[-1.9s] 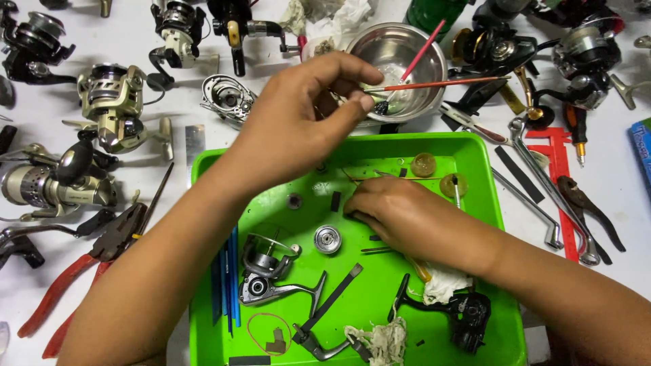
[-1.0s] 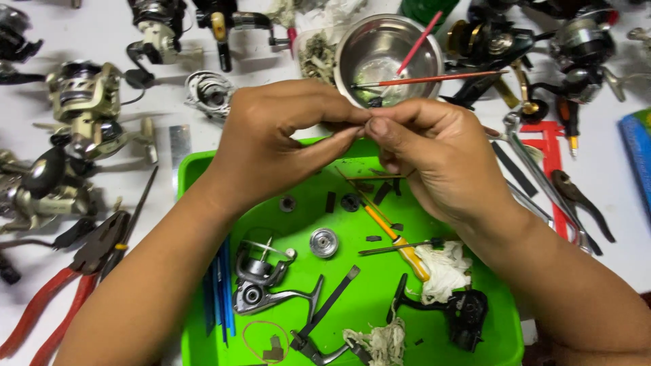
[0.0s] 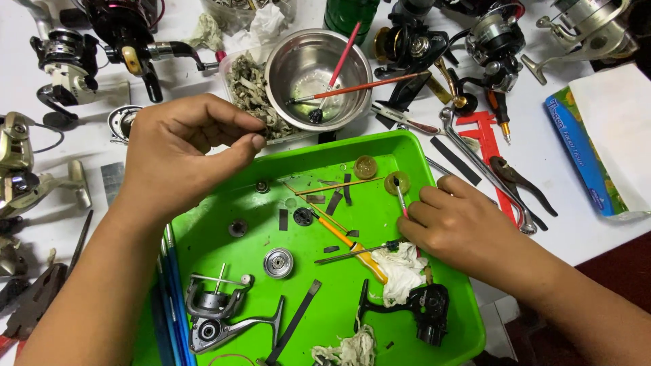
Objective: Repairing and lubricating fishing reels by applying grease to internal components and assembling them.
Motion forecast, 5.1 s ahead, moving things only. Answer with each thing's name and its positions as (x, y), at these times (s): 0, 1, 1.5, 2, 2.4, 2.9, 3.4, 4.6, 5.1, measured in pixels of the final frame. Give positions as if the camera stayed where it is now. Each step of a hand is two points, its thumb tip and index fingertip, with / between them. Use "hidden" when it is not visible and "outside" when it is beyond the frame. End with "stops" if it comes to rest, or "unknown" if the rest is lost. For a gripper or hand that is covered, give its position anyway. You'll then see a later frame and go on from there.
pink-handled grease brush: (404, 208) (463, 224) (441, 173) (446, 169) (474, 135) (371, 121) (366, 126) (368, 152) (372, 151)
small dark bushing: (263, 131) (258, 126) (272, 147) (278, 157) (278, 155) (279, 153) (279, 152) (271, 150) (272, 148)
left hand: (262, 141)/(257, 128) (257, 133)/(253, 122) (268, 154)/(267, 139) (272, 167)/(273, 152) (272, 167)/(272, 150) (273, 164)/(276, 153) (274, 160)/(274, 150) (264, 159)/(260, 127) (274, 160)/(250, 84)
right hand: (413, 215)/(420, 229) (442, 207)/(445, 197) (418, 178)/(421, 176) (422, 177)/(425, 170) (439, 151)/(439, 133) (350, 140)/(350, 123) (343, 143)/(342, 124) (348, 153)/(348, 134) (354, 150)/(355, 139)

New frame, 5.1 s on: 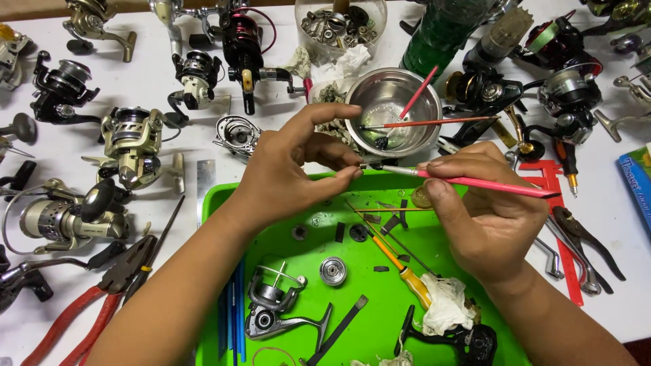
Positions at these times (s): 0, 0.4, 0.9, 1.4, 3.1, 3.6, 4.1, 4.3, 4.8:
pink-handled grease brush: (466, 181) (459, 189) (468, 195) (461, 193) (460, 276) stops
small dark bushing: (362, 167) (364, 168) (354, 156) (359, 162) (342, 156) (340, 161) (346, 168) stops
left hand: (360, 178)/(356, 113) (361, 178)/(358, 108) (349, 162)/(337, 86) (351, 170)/(344, 93) (343, 163)/(323, 79) (338, 166)/(319, 80) (342, 173)/(331, 82) stops
right hand: (435, 179)/(437, 170) (422, 182)/(427, 176) (430, 187)/(435, 179) (427, 183)/(429, 181) unknown

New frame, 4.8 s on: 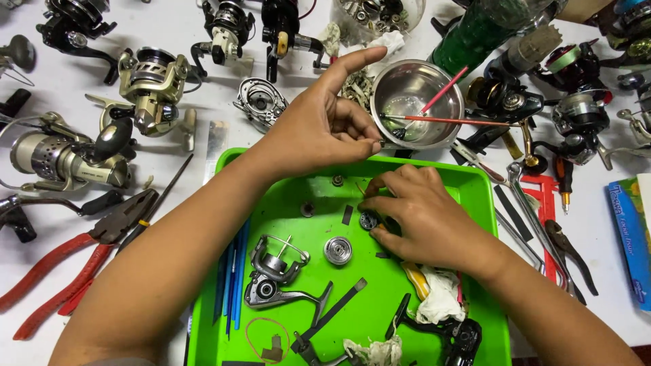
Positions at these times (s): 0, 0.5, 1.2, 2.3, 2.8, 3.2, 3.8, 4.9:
small dark bushing: (381, 143) (388, 163) (402, 175) hidden hidden hidden (406, 177) hidden
round black and silver disc: (368, 220) (381, 195) (395, 175) hidden hidden (400, 204) (402, 178) (402, 179)
left hand: (375, 149)/(382, 54) (381, 172)/(409, 105) (387, 184)/(426, 131) (397, 197)/(415, 199) (406, 201)/(422, 206) (369, 204)/(449, 209) (401, 176)/(421, 162) (405, 185)/(419, 163)
right hand: (373, 233)/(361, 206) (386, 203)/(379, 181) (397, 187)/(395, 164) (391, 220)/(380, 201) (397, 228)/(380, 207) (402, 213)/(384, 208) (402, 193)/(401, 166) (403, 195)/(404, 169)

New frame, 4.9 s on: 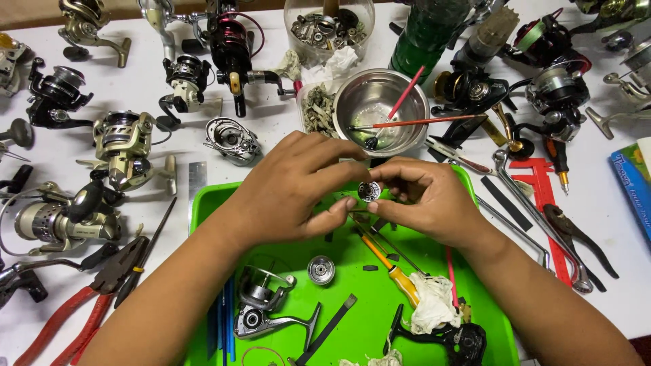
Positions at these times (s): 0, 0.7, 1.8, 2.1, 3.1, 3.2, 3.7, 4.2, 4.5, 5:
round black and silver disc: (369, 190) (367, 195) (321, 225) (321, 223) (321, 223) (321, 223) (321, 223) (318, 224) (322, 224) (323, 215)
left hand: (353, 201)/(365, 177) (349, 205)/(362, 179) (220, 91)/(238, 70) (228, 100)/(255, 98) (259, 106)/(276, 87) (259, 106)/(276, 87) (261, 102)/(276, 84) (264, 100)/(276, 80) (265, 100)/(275, 81) (236, 83)/(249, 66)
right hand: (371, 206)/(369, 180) (369, 210)/(366, 183) (324, 237)/(317, 213) (339, 223)/(331, 194) (344, 240)/(351, 252) (346, 240)/(350, 251) (344, 249)/(355, 249) (318, 236)/(310, 212) (318, 237)/(314, 216) (316, 228)/(308, 207)

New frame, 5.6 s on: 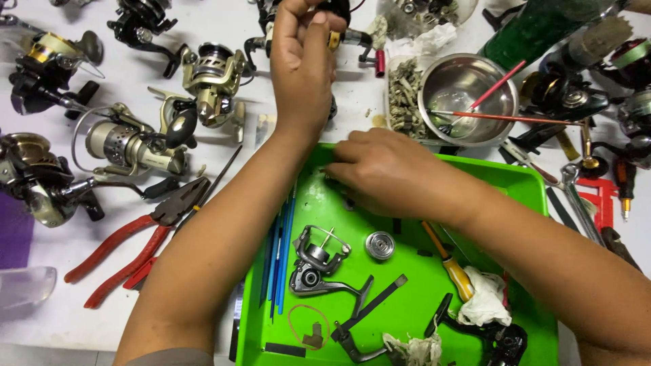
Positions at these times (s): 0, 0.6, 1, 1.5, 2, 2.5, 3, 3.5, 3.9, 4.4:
round black and silver disc: (365, 185) (339, 176) stops
small silver gear: (349, 203) (395, 155) (429, 119) (427, 139) (425, 140) (426, 131) (424, 130) (410, 99) (409, 79) (413, 82)
small dark ring bearing: hidden hidden hidden hidden hidden hidden hidden (432, 145) (393, 173) (351, 203)
left hand: (321, 17)/(326, 7) (371, 40)/(383, 20) (433, 115)/(445, 102) (428, 136)/(435, 138) (433, 142)/(435, 139) (431, 137)/(430, 133) (428, 125)/(430, 128) (412, 99)/(413, 106) (410, 83)/(406, 82) (414, 89)/(414, 75)
right hand: (346, 186)/(338, 174) (361, 206)/(367, 198) (452, 140)/(454, 128) (451, 139)/(444, 135) (447, 139)/(442, 133) (451, 139)/(452, 121) (453, 143)/(453, 128) (436, 155)/(433, 134) (368, 202)/(368, 194) (409, 176)/(414, 177)

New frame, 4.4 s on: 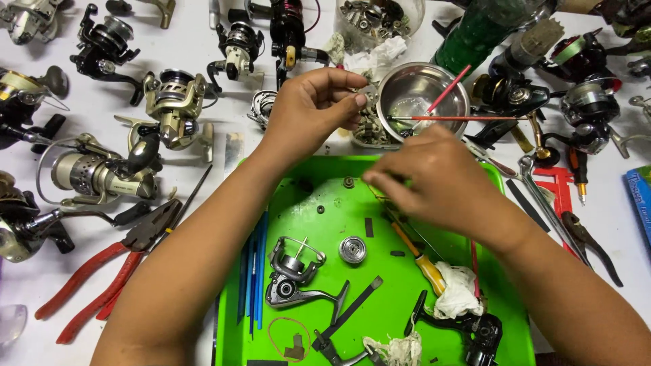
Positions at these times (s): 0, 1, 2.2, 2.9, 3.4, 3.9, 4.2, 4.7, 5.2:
orange-handled thin brush: (456, 118) (456, 118) hidden (433, 114) (462, 101) (453, 84) (461, 86) (506, 59) (492, 83)
small silver gear: (368, 91) (390, 110) (408, 89) (389, 80) (387, 73) (388, 71) (391, 79) (397, 80) (397, 84)
left hand: (364, 98)/(364, 85) (379, 112)/(382, 99) (401, 83)/(403, 78) (378, 77)/(382, 74) (378, 74)/(379, 70) (383, 72)/(384, 70) (385, 78)/(389, 70) (389, 79)/(393, 75) (390, 85)/(395, 82)
right hand: (368, 179)/(373, 179) (406, 109)/(401, 113) (429, 87)/(419, 85) (446, 121)/(439, 108) (459, 103)/(437, 96) (432, 95)/(430, 91) (432, 98)/(431, 97) (466, 69)/(461, 69) (455, 78)/(451, 74)

